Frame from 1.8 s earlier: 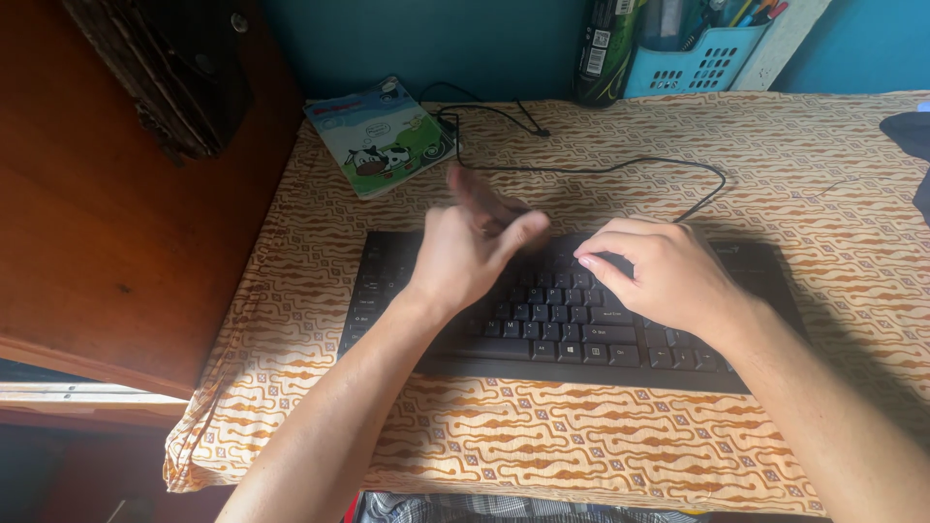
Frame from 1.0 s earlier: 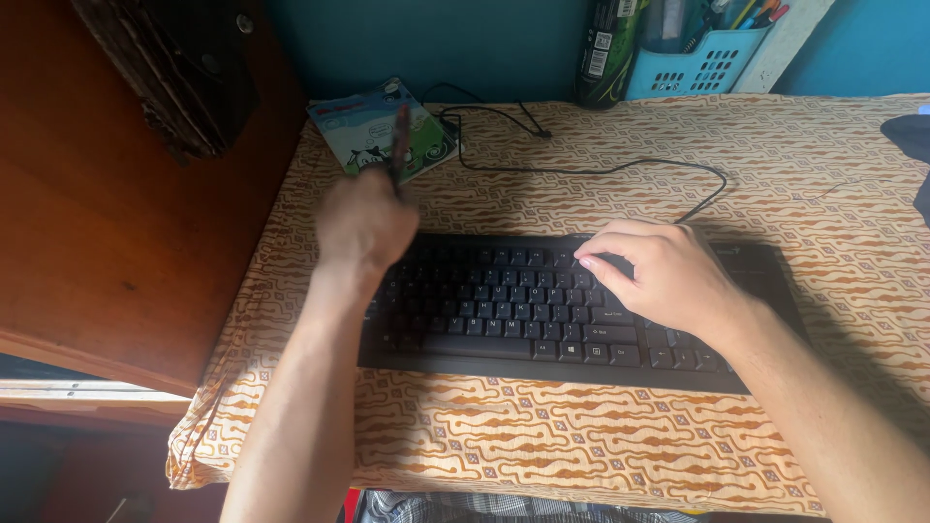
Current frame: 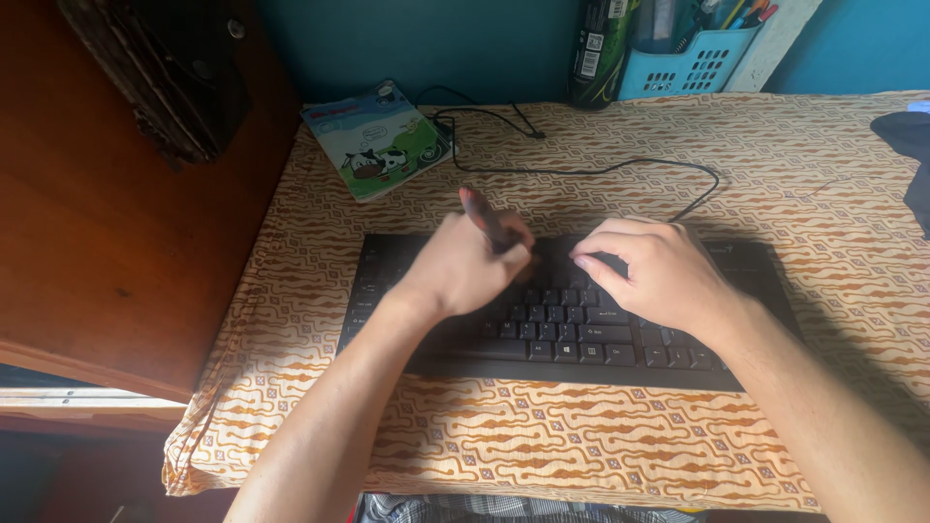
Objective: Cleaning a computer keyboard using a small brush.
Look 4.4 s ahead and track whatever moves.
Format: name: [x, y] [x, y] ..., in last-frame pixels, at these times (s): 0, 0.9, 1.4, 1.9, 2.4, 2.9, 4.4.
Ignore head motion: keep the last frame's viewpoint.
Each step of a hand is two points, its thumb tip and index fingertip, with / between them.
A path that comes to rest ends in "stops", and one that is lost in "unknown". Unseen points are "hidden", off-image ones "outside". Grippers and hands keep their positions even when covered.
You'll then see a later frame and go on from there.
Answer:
small brush with gray and orange handle: [497, 237] [477, 222] [502, 229] [502, 236] [489, 224] [493, 234] [494, 232]
left hand: [524, 252]/[525, 246] [469, 237]/[448, 254] [538, 249]/[543, 244] [527, 262]/[529, 265] [526, 237]/[521, 242] [518, 256]/[513, 266] [517, 255]/[516, 262]
right hand: [584, 263]/[582, 254] [584, 264]/[581, 255] [584, 265]/[584, 255] [586, 264]/[580, 253] [584, 265]/[581, 255] [586, 267]/[584, 256] [592, 317]/[575, 254]

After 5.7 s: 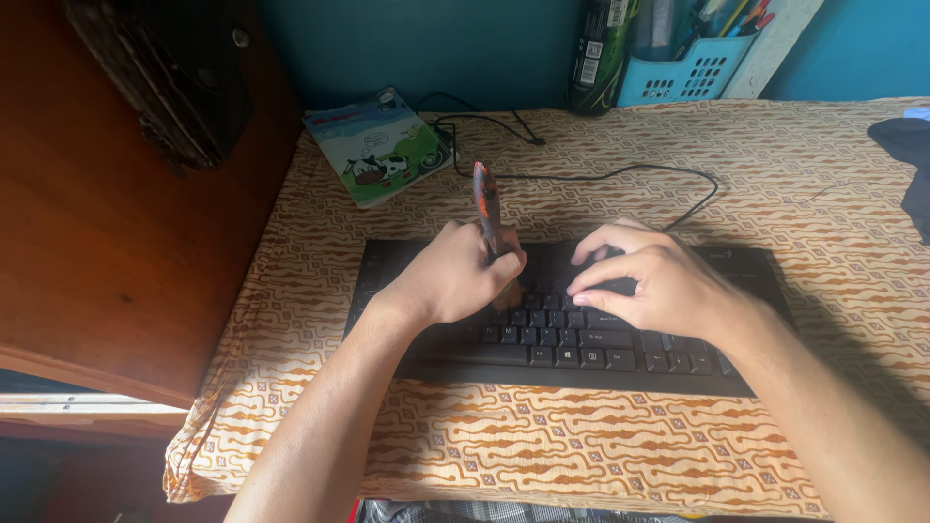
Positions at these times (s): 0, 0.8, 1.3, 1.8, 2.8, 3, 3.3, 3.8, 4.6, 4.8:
small brush with gray and orange handle: [494, 237] [493, 238] [494, 238] [483, 232] [455, 209] stops
left hand: [515, 259]/[517, 265] [517, 260]/[516, 267] [523, 255]/[519, 258] [524, 232]/[519, 227] [493, 197]/[488, 202] [490, 194]/[484, 197] [479, 189]/[468, 194] [478, 195]/[461, 206] [481, 201]/[466, 210] [483, 202]/[464, 214]
right hand: [584, 304]/[573, 289] [580, 275]/[580, 275] [581, 272]/[576, 273] [576, 289]/[573, 279] [560, 317]/[537, 297] [533, 338]/[518, 285] [470, 378]/[468, 285] [488, 381]/[479, 304] [574, 294]/[548, 298] [566, 294]/[541, 296]

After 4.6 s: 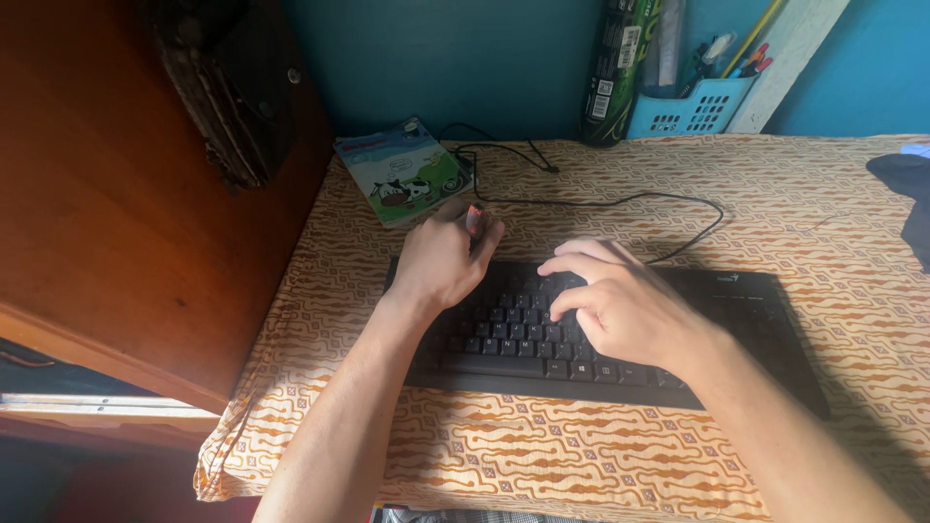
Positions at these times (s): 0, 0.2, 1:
right hand: [586, 313]/[561, 317] [579, 313]/[555, 315] [531, 355]/[501, 338]

